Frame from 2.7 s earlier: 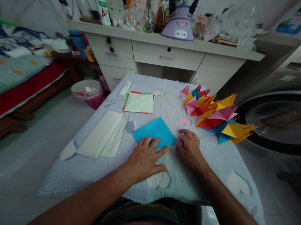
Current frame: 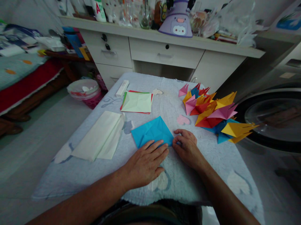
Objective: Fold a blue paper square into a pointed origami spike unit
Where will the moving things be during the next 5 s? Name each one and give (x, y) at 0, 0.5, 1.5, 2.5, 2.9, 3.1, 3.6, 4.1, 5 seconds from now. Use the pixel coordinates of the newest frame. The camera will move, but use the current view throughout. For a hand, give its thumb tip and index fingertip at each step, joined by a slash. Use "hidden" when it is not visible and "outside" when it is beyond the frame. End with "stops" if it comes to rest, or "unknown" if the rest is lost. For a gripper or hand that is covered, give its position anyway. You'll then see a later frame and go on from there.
left hand: (164, 169)/(169, 153) (164, 169)/(167, 149) (168, 173)/(171, 154) (167, 172)/(172, 154) (166, 172)/(171, 153) (166, 172)/(170, 152) (166, 171)/(168, 149) (166, 171)/(168, 149) (166, 171)/(167, 147)

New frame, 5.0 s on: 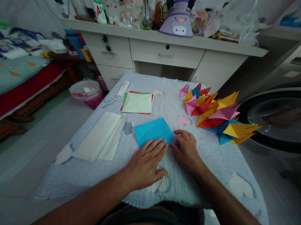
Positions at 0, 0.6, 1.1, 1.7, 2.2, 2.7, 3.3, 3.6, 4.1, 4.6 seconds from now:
left hand: (167, 173)/(168, 148) (163, 162)/(160, 147) (160, 159)/(159, 146) (164, 164)/(163, 147) (162, 164)/(163, 147) (162, 164)/(162, 146) (161, 164)/(162, 146) (162, 163)/(161, 146) (148, 164)/(146, 150) (138, 147)/(139, 139)
right hand: (173, 144)/(173, 146) (173, 144)/(173, 145) (173, 144)/(174, 146) (176, 143)/(175, 143) (171, 164)/(162, 151) (172, 165)/(166, 152) (175, 169)/(169, 156) (167, 170)/(163, 152) (168, 170)/(164, 153) (171, 162)/(166, 150)

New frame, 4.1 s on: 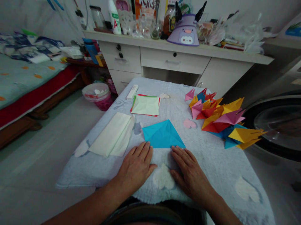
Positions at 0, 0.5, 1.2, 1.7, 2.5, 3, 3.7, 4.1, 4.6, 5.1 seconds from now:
blue origami paper sheet: (163, 135) (163, 135) (162, 135) (166, 122) (163, 124) (160, 132) (160, 132) (160, 132) (160, 135) (160, 132)
left hand: (154, 163)/(153, 149) (146, 146)/(147, 139) (149, 129)/(154, 124) (149, 128)/(154, 130) (148, 134)/(156, 133) (156, 149)/(158, 150) (156, 149)/(157, 148) (157, 144)/(155, 147) (150, 152)/(160, 151) (158, 148)/(160, 147)
right hand: (173, 169)/(170, 154) (177, 162)/(172, 150) (178, 137)/(175, 126) (173, 142)/(166, 129) (181, 141)/(178, 142) (175, 143)/(172, 143) (178, 143)/(175, 144) (178, 143)/(176, 144) (177, 145)/(170, 144) (174, 144)/(169, 145)

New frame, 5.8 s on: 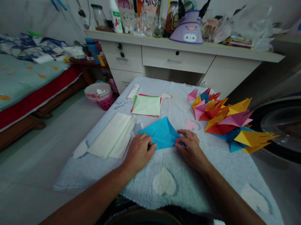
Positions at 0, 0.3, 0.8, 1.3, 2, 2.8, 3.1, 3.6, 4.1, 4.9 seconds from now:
left hand: (155, 144)/(151, 149) (153, 144)/(151, 146) (153, 144)/(155, 137) (153, 142)/(152, 139) (153, 140)/(152, 142) (155, 141)/(158, 142) (162, 155)/(163, 146) (165, 162)/(165, 149) (164, 164)/(167, 150) (165, 166)/(168, 150)

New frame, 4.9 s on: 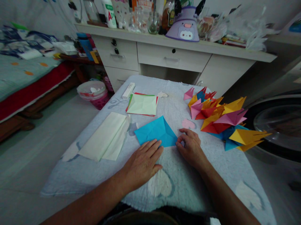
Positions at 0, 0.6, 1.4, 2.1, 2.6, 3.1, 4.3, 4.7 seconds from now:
blue origami paper sheet: (157, 133) (158, 132) (156, 133) (157, 134) (158, 134) (152, 134) (161, 143) (161, 142)
left hand: (161, 166)/(164, 149) (170, 172)/(168, 148) (157, 172)/(157, 151) (145, 169)/(146, 153) (143, 168)/(145, 154) (137, 137)/(142, 132) (142, 156)/(155, 148) (152, 154)/(157, 154)
right hand: (178, 142)/(178, 143) (191, 137)/(189, 133) (164, 157)/(159, 147) (168, 163)/(166, 147) (185, 156)/(182, 145) (161, 148)/(157, 132) (180, 153)/(176, 156) (181, 155)/(176, 153)

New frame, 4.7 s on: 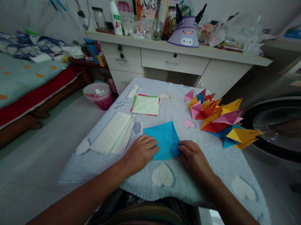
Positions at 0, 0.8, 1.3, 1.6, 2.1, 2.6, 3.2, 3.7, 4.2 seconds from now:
left hand: (155, 151)/(159, 151) (157, 151)/(158, 152) (160, 146)/(157, 150) (158, 147)/(155, 150) (158, 147)/(156, 149) (156, 144)/(154, 147) (156, 145)/(153, 149) (155, 143)/(152, 147) (155, 147)/(151, 151)
right hand: (182, 151)/(177, 150) (182, 147)/(180, 149) stops

